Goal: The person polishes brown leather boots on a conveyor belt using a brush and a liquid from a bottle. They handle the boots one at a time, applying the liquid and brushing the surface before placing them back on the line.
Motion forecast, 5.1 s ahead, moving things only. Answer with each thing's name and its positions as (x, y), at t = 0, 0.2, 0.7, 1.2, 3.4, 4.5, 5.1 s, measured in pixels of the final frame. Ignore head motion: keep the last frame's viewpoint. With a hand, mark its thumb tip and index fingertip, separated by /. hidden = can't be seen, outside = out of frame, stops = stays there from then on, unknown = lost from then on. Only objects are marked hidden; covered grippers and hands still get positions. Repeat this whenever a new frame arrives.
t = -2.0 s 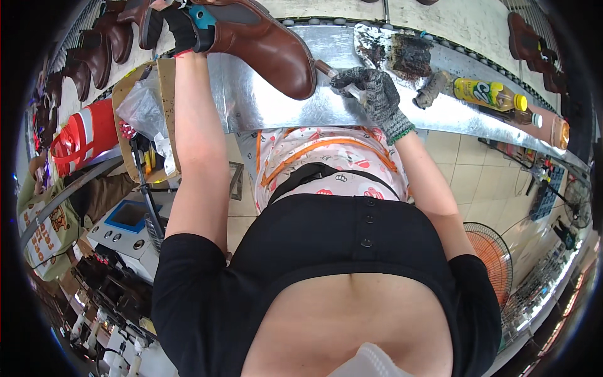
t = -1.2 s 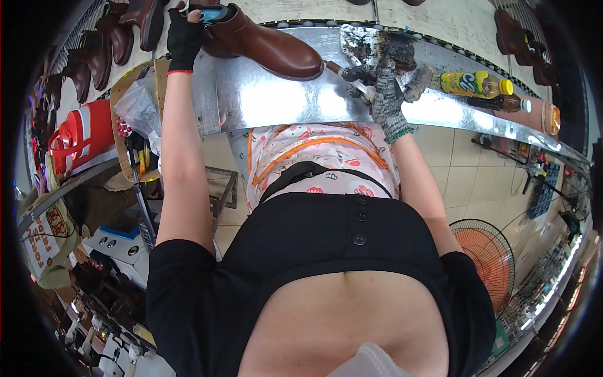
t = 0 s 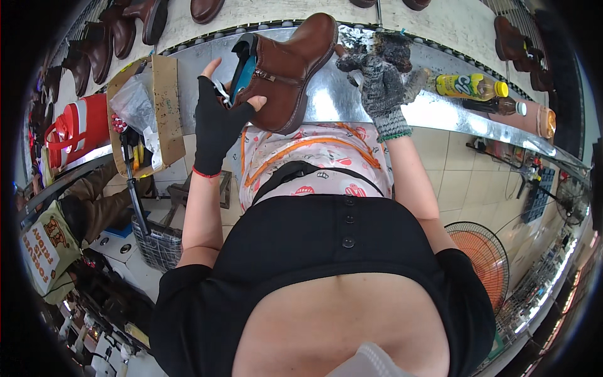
brown leather boot with blue insert: (283, 75) (287, 79) (292, 82) (292, 88) outside outside outside
small brush with pale handle: (351, 64) (342, 67) (340, 91) (347, 104) (389, 100) stops
left hand: (262, 101)/(224, 63) (270, 114)/(234, 74) (282, 132)/(273, 107) (288, 131)/(278, 108) outside (310, 2)/outside outside
right hand: (362, 62)/(345, 64) (354, 69)/(338, 69) (349, 87)/(338, 86) (375, 90)/(351, 101) (369, 103)/(375, 96) (368, 108)/(375, 102) (366, 109)/(374, 103)

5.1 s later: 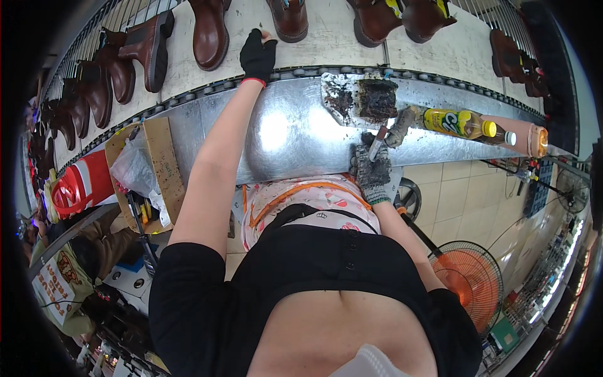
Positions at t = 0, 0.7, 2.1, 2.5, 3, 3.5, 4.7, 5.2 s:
brown leather boot with blue insert: (288, 19) (294, 14) (320, 23) stops
brown leather boot with yellow insert: (210, 31) (210, 31) (210, 31) (210, 31) (210, 31) (227, 11) (263, 122) (264, 120)
small brush with pale handle: (378, 142) (376, 141) (375, 136) (375, 136) (378, 136) (378, 142) (374, 136) (378, 126)
left hand: (273, 36)/(266, 31) (308, 37)/(285, 39) outside outside (101, 105)/(134, 87) (246, 23)/(213, 20) (224, 115)/(224, 100) (238, 38)/(276, 60)
right hand: (357, 150)/(364, 141) (356, 149)/(363, 140) (358, 145)/(363, 136) (358, 144)/(364, 134) (360, 145)/(365, 137) (359, 151)/(363, 144) (369, 150)/(380, 127) (378, 139)/(384, 124)

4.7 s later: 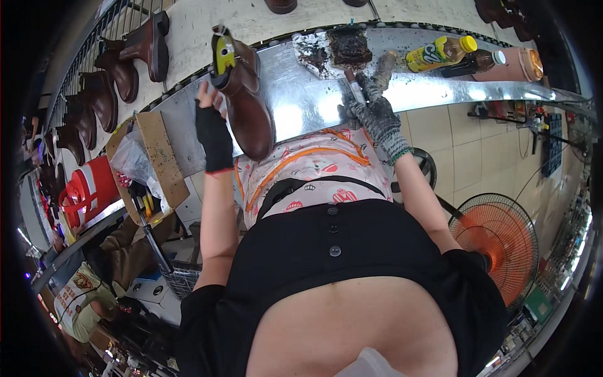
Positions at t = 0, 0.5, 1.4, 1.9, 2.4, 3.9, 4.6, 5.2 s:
brown leather boot with yellow insert: (243, 96) (244, 96) (223, 96) (221, 97) (218, 98) (202, 101) (234, 85) (234, 93)
small brush with pale handle: (355, 87) (356, 76) (310, 61) (280, 55) (280, 55) (272, 102) (315, 105) (327, 93)
left hand: (203, 94)/(204, 85) (204, 26)/(243, 37) (156, 70)/(198, 93) (156, 70)/(202, 94) (155, 68)/(201, 93) (139, 83)/(161, 79) (162, 62)/(176, 54) (178, 83)/(160, 89)
right hand: (353, 100)/(361, 78) (359, 87)/(363, 74) (330, 95)/(317, 76) (307, 109)/(296, 73) (303, 96)/(290, 77) (291, 114)/(286, 113) (340, 83)/(318, 102) (344, 75)/(328, 91)

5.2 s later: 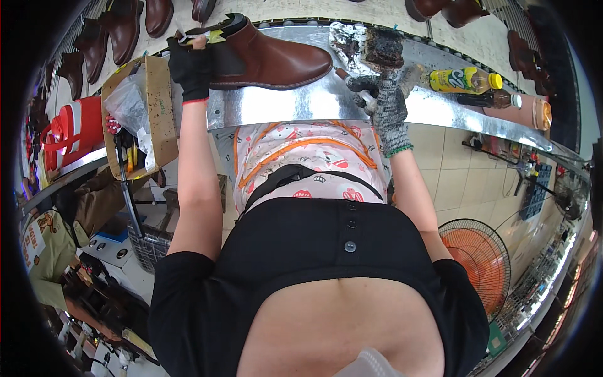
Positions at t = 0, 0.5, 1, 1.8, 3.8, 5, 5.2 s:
brown leather boot with yellow insert: (262, 58) (280, 79) (295, 91) (310, 78) outside stops
small brush with pale handle: (354, 86) (352, 82) (344, 99) (372, 123) (399, 80) (344, 61) (347, 62)
left hand: (205, 32)/(181, 35) (250, 99)/(207, 80) (283, 128)/(277, 105) (288, 94)/(296, 93) (353, 84)/(369, 71) (317, 44)/(316, 39) (321, 55)/(319, 41)
right hand: (378, 74)/(354, 85) (369, 76)/(346, 81) (358, 112)/(347, 107) (382, 156)/(372, 147) (370, 114)/(385, 89) (347, 80)/(354, 67) (350, 76)/(355, 61)

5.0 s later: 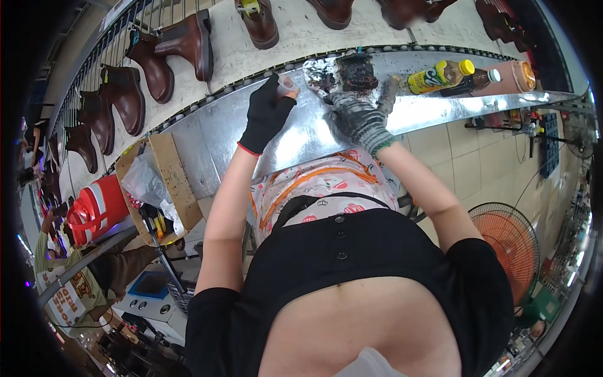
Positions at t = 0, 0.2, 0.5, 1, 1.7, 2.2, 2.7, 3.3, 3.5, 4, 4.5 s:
small brush with pale handle: (323, 96) (324, 98) (334, 120) stops
small clear plastic cup: (286, 84) (291, 91) (327, 99) (289, 107) (282, 105) (294, 92) (296, 105) (318, 101) stops
yellow-labelled plastic bottle: (437, 77) (437, 77) (437, 77) (437, 77) (405, 100) (338, 116) (353, 92) (363, 79) (362, 78) (364, 74) (366, 73)
yellow bottle cap: (466, 67) (466, 67) (466, 67) (466, 67) (446, 48) (304, 92) (304, 111) (315, 110) (318, 109) (327, 108) (328, 109)
left hand: (293, 92)/(290, 87) (299, 101)/(294, 87) (330, 113)/(325, 90) (299, 111)/(301, 103) (314, 114)/(323, 77) (315, 106)/(314, 81) (306, 117)/(307, 95) (327, 117)/(326, 104) (327, 116)/(328, 104) stops
right hand: (331, 113)/(334, 97) (332, 110)/(333, 93) (339, 97)/(332, 78) (443, 95)/(431, 92) (404, 115)/(397, 79) (328, 148)/(330, 95) (350, 116)/(347, 69) (375, 88)/(352, 49) (375, 84)/(350, 47) (378, 80)/(351, 43) (379, 81)/(353, 43)

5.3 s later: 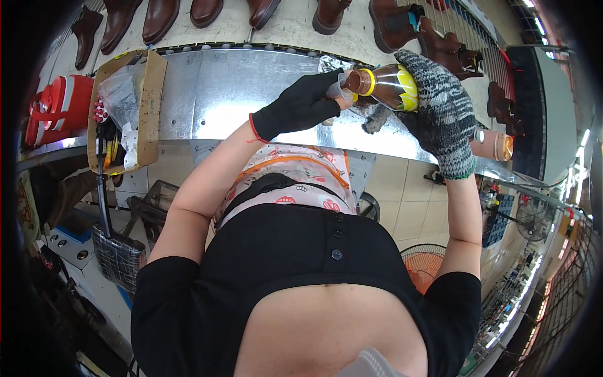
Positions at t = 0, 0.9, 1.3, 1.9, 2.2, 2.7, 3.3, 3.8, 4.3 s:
small brush with pale handle: (328, 122) (328, 122) (328, 122) (328, 122) (328, 122) (328, 122) (328, 122) (328, 122) (380, 95)
small clear plastic cup: (339, 89) (341, 88) (333, 84) (307, 57) (308, 60) (309, 71) (234, 65) (239, 66) (276, 80)
yellow-labelled plastic bottle: (394, 87) (392, 91) (385, 95) (353, 100) (341, 101) (337, 146) (430, 116) (435, 121) (435, 121)
yellow bottle cap: (355, 97) (355, 96) (349, 85) (340, 67) (345, 72) (424, 122) (459, 113) (465, 122) (465, 122)
left hand: (345, 106)/(348, 94) (347, 105)/(350, 93) (333, 96)/(350, 64) (328, 76)/(334, 61) (331, 81)/(333, 62) (324, 129)/(349, 113) (259, 75)/(266, 53) (268, 73)/(274, 68) (297, 89)/(287, 101)
right hand: (401, 99)/(403, 59) (389, 109)/(398, 63) (382, 114)/(391, 74) (338, 119)/(360, 84) (327, 120)/(352, 83) (333, 159)/(319, 126) (422, 109)/(442, 114) (398, 128)/(417, 124) (351, 113)/(355, 106)

